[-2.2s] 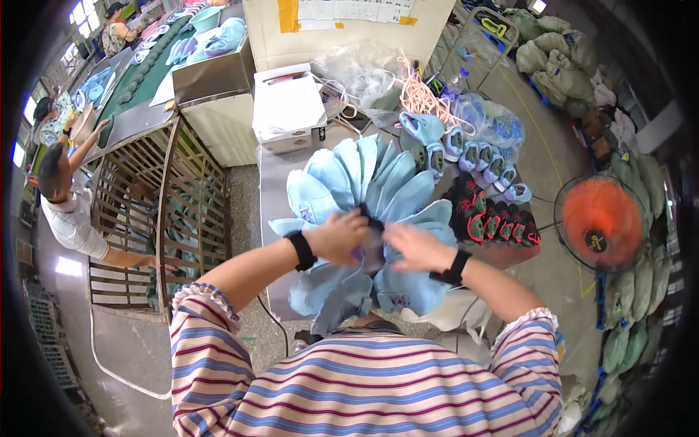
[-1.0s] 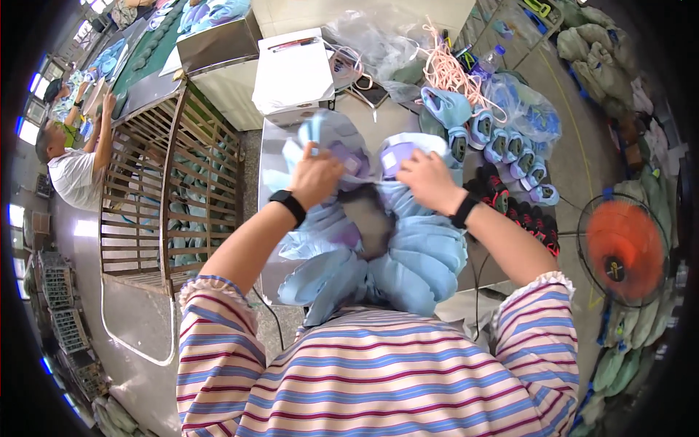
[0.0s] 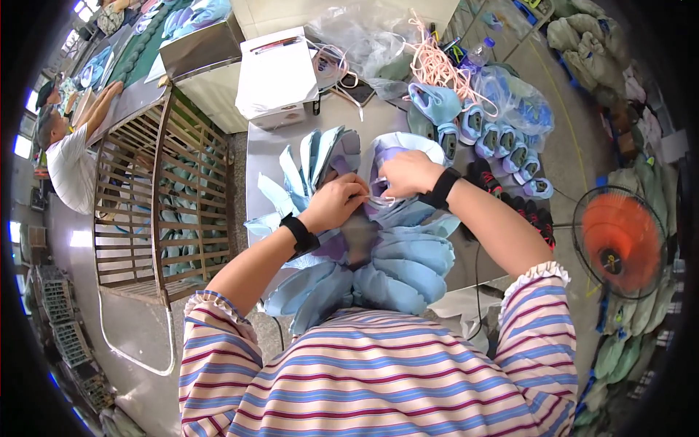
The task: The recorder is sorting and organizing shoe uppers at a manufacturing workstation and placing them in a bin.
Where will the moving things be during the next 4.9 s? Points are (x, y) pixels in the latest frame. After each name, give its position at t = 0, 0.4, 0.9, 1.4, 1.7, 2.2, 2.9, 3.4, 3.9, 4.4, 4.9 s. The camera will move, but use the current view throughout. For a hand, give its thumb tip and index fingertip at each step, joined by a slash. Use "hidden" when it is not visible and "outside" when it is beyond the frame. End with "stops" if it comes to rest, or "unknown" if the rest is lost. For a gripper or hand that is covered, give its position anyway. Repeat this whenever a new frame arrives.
stack of light blue shoe uppers: (411, 229) (409, 229) (407, 229) (407, 226) (407, 226) (407, 226) (404, 226) (407, 217) (407, 217) (411, 200) (410, 208)
stack of light blue shoe uppers: (306, 224) (302, 228) (304, 230) (305, 234) (305, 234) (305, 234) (300, 243) (300, 228) (300, 228) (300, 228) (291, 210)
white string: (374, 200) (365, 193) (374, 186) (377, 182) (368, 178) (383, 196) (358, 153) (390, 86) (328, 78) (347, 124) (354, 122)
left hand: (363, 199)/(362, 198) (355, 200)/(360, 197) (362, 199)/(360, 192) (365, 199)/(362, 196) (364, 198)/(363, 191) (382, 211)/(380, 200) (347, 158)/(352, 155) (334, 131)/(337, 130) (331, 114)/(331, 120) (334, 158)/(333, 157) (342, 156)/(342, 157)
right hand: (388, 194)/(391, 184) (374, 185)/(372, 182) (379, 187)/(379, 189) (391, 164)/(380, 159) (380, 186)/(376, 183) (405, 163)/(410, 171) (382, 151)/(384, 153) (411, 112)/(410, 114) (398, 123)/(391, 133) (355, 235)/(356, 199) (317, 242)/(337, 195)

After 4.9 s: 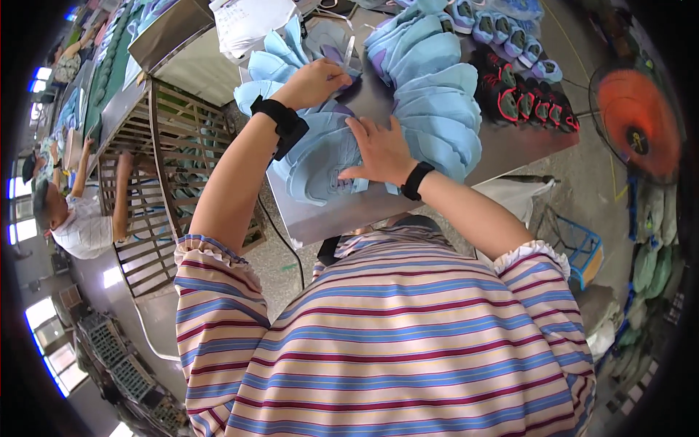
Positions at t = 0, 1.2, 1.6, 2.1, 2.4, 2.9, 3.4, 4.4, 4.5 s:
stack of light blue shoe uppers: (435, 101) (435, 101) (435, 101) (435, 101) (435, 101) (435, 101) (431, 97) (413, 106) (417, 109)
white string: (349, 50) (352, 29) (359, 36) (362, 41) (374, 47) (396, 56) (399, 53) (305, 39) (295, 19)
left hand: (347, 79)/(347, 82) (348, 59)/(353, 62) (355, 48)/(360, 53) (338, 80)/(338, 81) (345, 75)/(338, 73) (323, 40)/(319, 35) (411, 205)/(405, 173) (323, 73)/(316, 61) (330, 48)/(315, 37)
right hand: (346, 175)/(353, 121) (378, 165)/(380, 135) (340, 67)/(341, 76) (354, 50)/(356, 71) outside/(385, 34) (403, 178)/(391, 106) (457, 183)/(432, 159) (444, 204)/(462, 165) (444, 205)/(468, 166)

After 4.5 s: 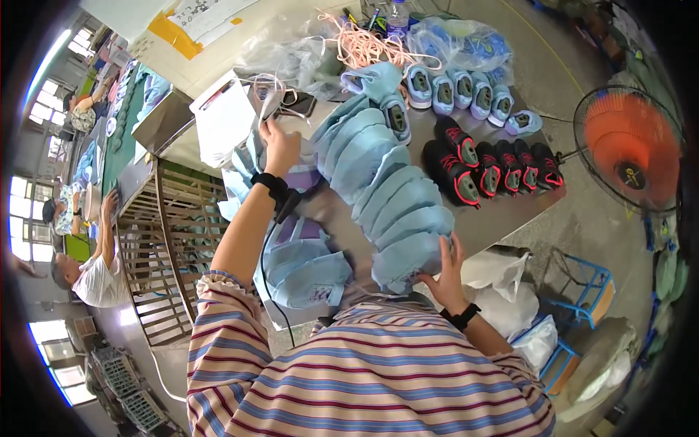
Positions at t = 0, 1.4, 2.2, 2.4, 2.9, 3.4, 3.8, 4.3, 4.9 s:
stack of light blue shoe uppers: (386, 188) (178, 277) (149, 174) (175, 154) (151, 75) (189, 84) (166, 83) (165, 68) (165, 68)
stack of light blue shoe uppers: (284, 229) (284, 229) (284, 229) (284, 229) (284, 229) (284, 229) (284, 229) (284, 229) (397, 217)
white string: (269, 107) hidden hidden hidden hidden hidden hidden (342, 113) (481, 264)
left hand: (304, 132)/(292, 120) (170, 281)/(161, 258) (160, 192)/(154, 180) (167, 160)/(171, 150) (133, 88)/(137, 87) (177, 89)/(169, 89) (184, 99)/(183, 79) (279, 121)/(303, 97) (410, 142)/(415, 145)
right hand: (421, 274)/(442, 237) (245, 314)/(203, 249) (211, 200)/(166, 190) (198, 181)/(171, 132) (156, 79)/(143, 56) (190, 94)/(186, 74) (174, 94)/(173, 77) (89, 178)/(188, 53) (468, 282)/(479, 269)

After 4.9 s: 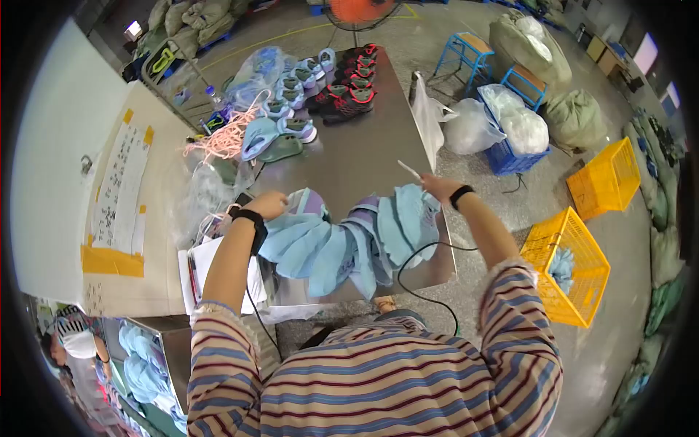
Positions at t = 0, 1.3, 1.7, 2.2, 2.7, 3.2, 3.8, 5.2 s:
stack of light blue shoe uppers: (347, 243) (511, 361) (575, 407) (603, 365) (580, 408) outside outside outside
white string: (411, 170) (493, 219) (548, 359) (576, 398) outside outside outside hidden
left hand: (274, 210)/(279, 207) outside/(448, 424) (549, 432)/(550, 426) (611, 367)/(607, 367) (585, 400)/(585, 399) (567, 427)/(567, 427) outside outside
right hand: (424, 186)/(414, 173) (511, 201)/(513, 216) (580, 358)/(574, 350) (593, 402)/(595, 391) outside outside outside outside

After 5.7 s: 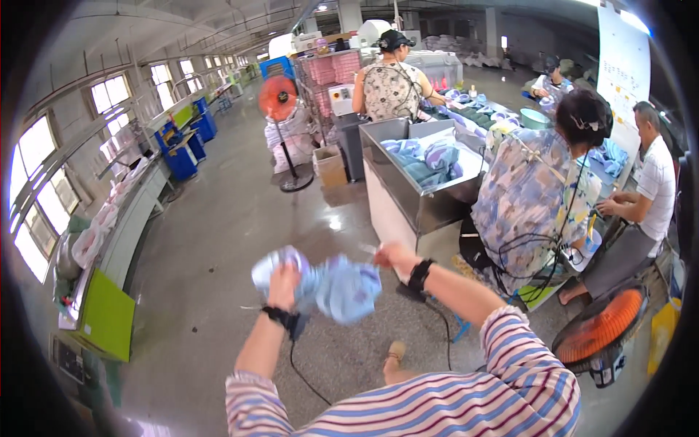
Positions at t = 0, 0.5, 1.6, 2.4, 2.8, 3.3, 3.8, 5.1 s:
stack of light blue shoe uppers: (322, 284) (423, 136) (453, 130) (453, 130) (453, 130) hidden hidden hidden
white string: (369, 250) (449, 182) (470, 219) (416, 341) (451, 381) outside outside hidden
left hand: (286, 266)/(292, 271) (391, 151)/(393, 154) (447, 190)/(451, 191) (473, 409)/(473, 415) outside outside outside unknown
right hand: (379, 249)/(375, 258) (448, 188)/(447, 189) (505, 244)/(500, 245) (416, 341)/(430, 351) (449, 381)/(466, 391) outside outside unknown

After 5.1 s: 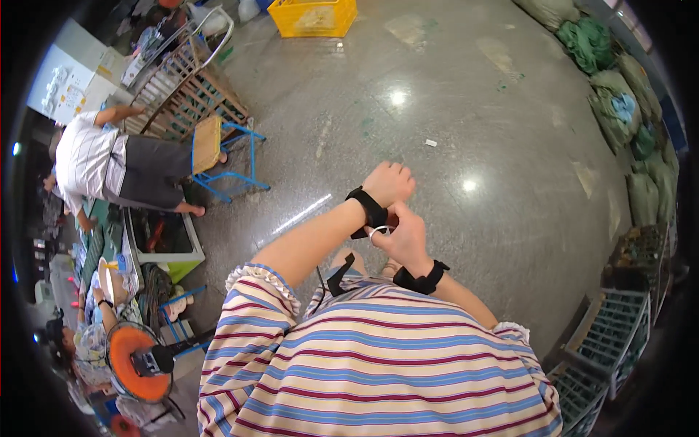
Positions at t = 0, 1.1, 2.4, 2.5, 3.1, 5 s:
white string: (378, 229) (382, 79) (303, 7) (304, 8) (292, 8) (263, 2)
left hand: (402, 187)/(401, 182) (379, 70)/(379, 65) (322, 18)/(321, 15) (320, 13)/(318, 10) outside outside
right hand: (371, 226)/(386, 214) (369, 83)/(372, 79) (302, 7)/(300, 9) (303, 5)/(302, 7) (294, 3)/(295, 4) (267, 0)/(268, 0)

